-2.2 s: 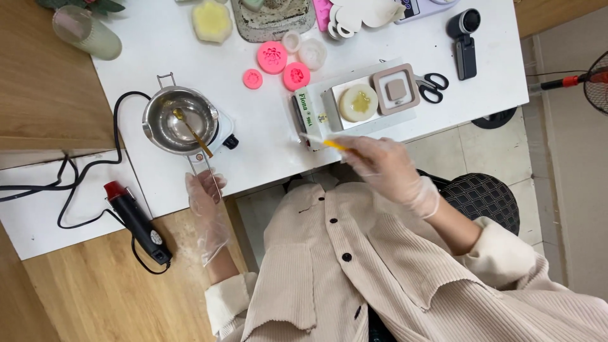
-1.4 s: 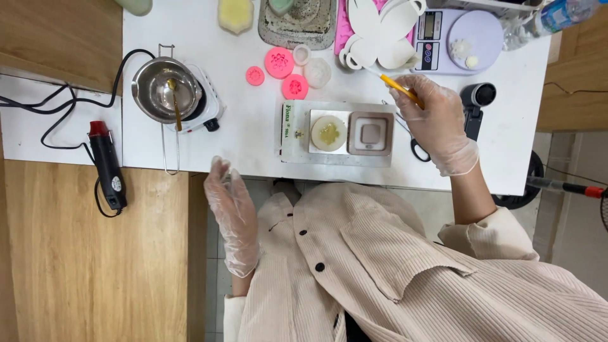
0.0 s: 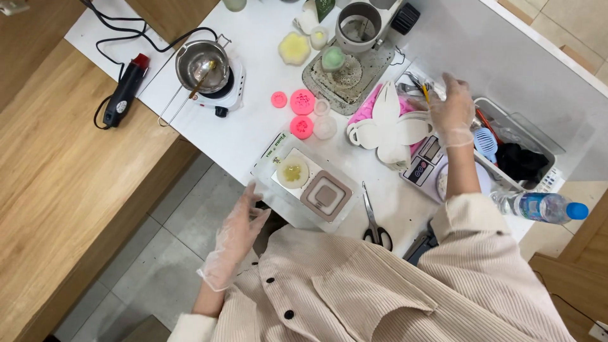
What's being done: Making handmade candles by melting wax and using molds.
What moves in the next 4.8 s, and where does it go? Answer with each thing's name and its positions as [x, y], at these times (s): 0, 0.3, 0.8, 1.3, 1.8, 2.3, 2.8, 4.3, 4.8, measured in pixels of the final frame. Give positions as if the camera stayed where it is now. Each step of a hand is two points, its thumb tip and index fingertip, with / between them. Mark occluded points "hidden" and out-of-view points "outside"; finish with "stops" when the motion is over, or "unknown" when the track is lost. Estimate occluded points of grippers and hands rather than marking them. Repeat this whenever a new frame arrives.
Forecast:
round white mold with yellow wax: [293, 172] [293, 172] [291, 153] [290, 144] [298, 128] [341, 83] [368, 59] [344, 53] [344, 53]
square beige mold: [326, 196] [326, 196] [326, 196] [326, 196] [326, 196] [326, 196] [326, 196] [327, 174] [337, 177]
left hand: [268, 212]/[254, 184] [283, 196]/[266, 152] [285, 175]/[291, 135] [289, 170]/[297, 130] [296, 156]/[307, 118] [332, 114]/[347, 77] [355, 85]/[365, 63] [304, 104]/[303, 87] [232, 158]/[229, 139]
right hand: [430, 97]/[443, 77] [338, 172]/[348, 124] [297, 179]/[310, 140] [296, 173]/[309, 140] [305, 158]/[321, 128] [340, 117]/[360, 87] [364, 90]/[380, 65] [314, 207]/[349, 154] [331, 193]/[352, 147]

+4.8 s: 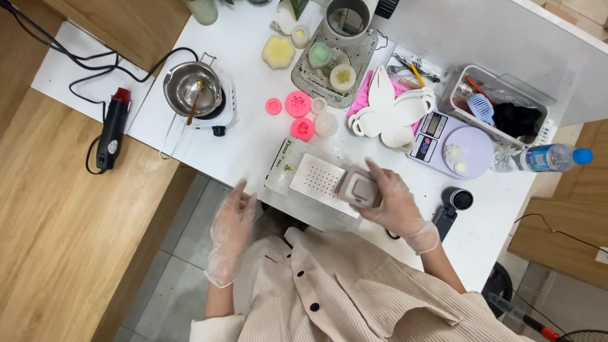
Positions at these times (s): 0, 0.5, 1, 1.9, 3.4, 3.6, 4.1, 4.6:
square beige mold: [360, 189] [410, 166] hidden hidden hidden hidden hidden hidden
left hand: [257, 199]/[246, 181] [246, 215]/[233, 200] [225, 249]/[213, 240] outside outside outside unknown
right hand: [361, 207]/[370, 158] [400, 181]/[421, 150] [436, 112]/[450, 83] outside unknown

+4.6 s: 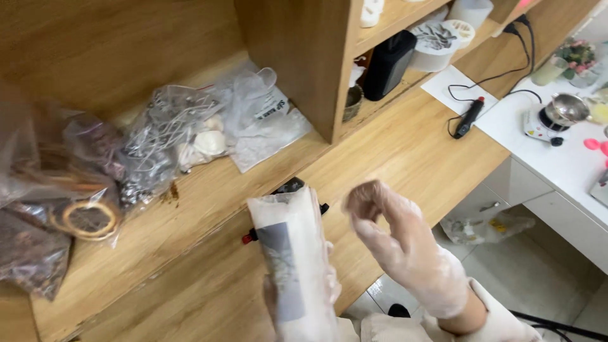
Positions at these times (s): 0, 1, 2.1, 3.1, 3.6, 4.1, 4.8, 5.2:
zip bag of white wax: [295, 266] [512, 269] [511, 131] [509, 131] [454, 129] [412, 128] [400, 125] [395, 124]
left hand: [290, 329]/[327, 292] [464, 233]/[488, 240] [505, 140]/[490, 136] [480, 128]/[484, 137] unknown
right hand: [354, 218]/[357, 209] [557, 259]/[538, 258] [514, 136]/[507, 138] [551, 110]/[536, 114] outside outside outside outside

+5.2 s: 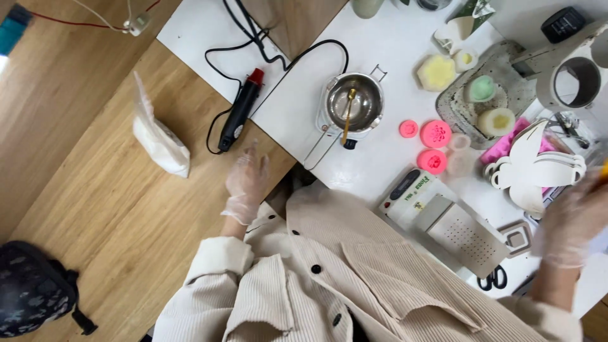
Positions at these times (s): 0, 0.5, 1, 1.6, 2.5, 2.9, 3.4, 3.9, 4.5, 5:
yellow-handled craft knife: [603, 171] [252, 167] [271, 127] [273, 120] [269, 120] [267, 118] [271, 125] [271, 132] [269, 124] [270, 126]
left hand: [265, 156]/[249, 138] [270, 157]/[253, 133] [271, 145]/[249, 122] [269, 143]/[247, 119] [271, 141]/[252, 117] [271, 141]/[252, 116] [261, 137]/[251, 119] [261, 138]/[252, 118] [265, 138]/[255, 116] [266, 137]/[256, 114]
right hand: [576, 191]/[567, 188] [265, 176]/[265, 170] [285, 134]/[290, 132] [286, 125]/[289, 122] [280, 124]/[281, 124] [276, 125]/[278, 123] [285, 138]/[285, 129] [282, 143]/[285, 135] [279, 140]/[277, 125] [283, 142]/[279, 125]

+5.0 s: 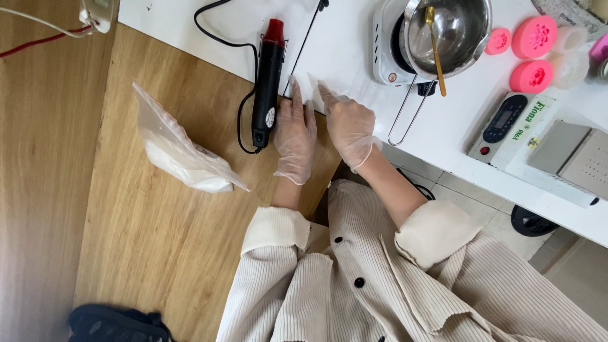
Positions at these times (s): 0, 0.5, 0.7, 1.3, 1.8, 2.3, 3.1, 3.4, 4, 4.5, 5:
yellow-handled craft knife: [321, 90] [319, 94] [319, 95] [316, 95] [310, 95] [324, 92] [313, 92] [314, 90] [310, 91] [305, 101] [318, 99]
left hand: [311, 104]/[293, 78] [310, 104]/[300, 75] [309, 105]/[300, 75] [312, 104]/[298, 73] [300, 107]/[297, 75] [311, 103]/[301, 73] [307, 103]/[286, 79] [307, 104]/[287, 78] [302, 109]/[296, 81] [285, 98]/[295, 77] [306, 108]/[290, 80]
right hand: [333, 103]/[323, 83] [332, 108]/[325, 84] [333, 114]/[323, 86] [328, 116]/[322, 89] [320, 121]/[317, 99] [335, 116]/[327, 86] [331, 115]/[320, 82] [331, 116]/[320, 84] [324, 118]/[320, 96] [322, 124]/[309, 93] [329, 121]/[319, 92]

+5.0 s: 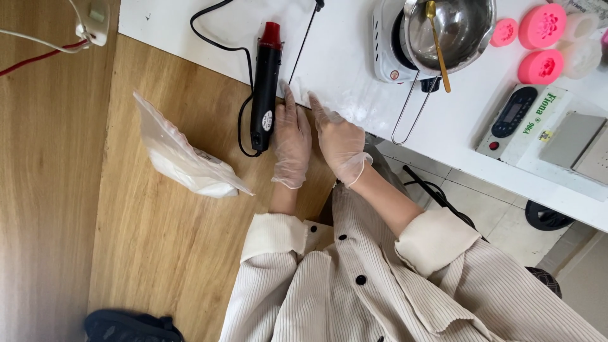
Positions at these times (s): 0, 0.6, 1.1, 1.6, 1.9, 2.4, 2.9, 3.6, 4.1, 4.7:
yellow-handled craft knife: [313, 100] [309, 93] [430, 67] [495, 28] [447, 74] [339, 104] [320, 107] [350, 121] [517, 52] [524, 45]
left hand: [301, 110]/[283, 83] [306, 106]/[295, 80] [396, 90]/[395, 40] [429, 30]/[431, 21] [358, 63]/[362, 44] [316, 138]/[286, 120] [324, 125]/[295, 102] [350, 141]/[330, 104] [474, 55]/[478, 43] [453, 33]/[478, 36]
right hand: [325, 122]/[313, 93] [315, 114]/[310, 88] [426, 113]/[431, 66] [499, 65]/[502, 21] [454, 100]/[454, 65] [350, 121]/[340, 95] [335, 121]/[322, 97] [354, 141]/[347, 116] [516, 87]/[523, 46] [531, 69]/[536, 25]

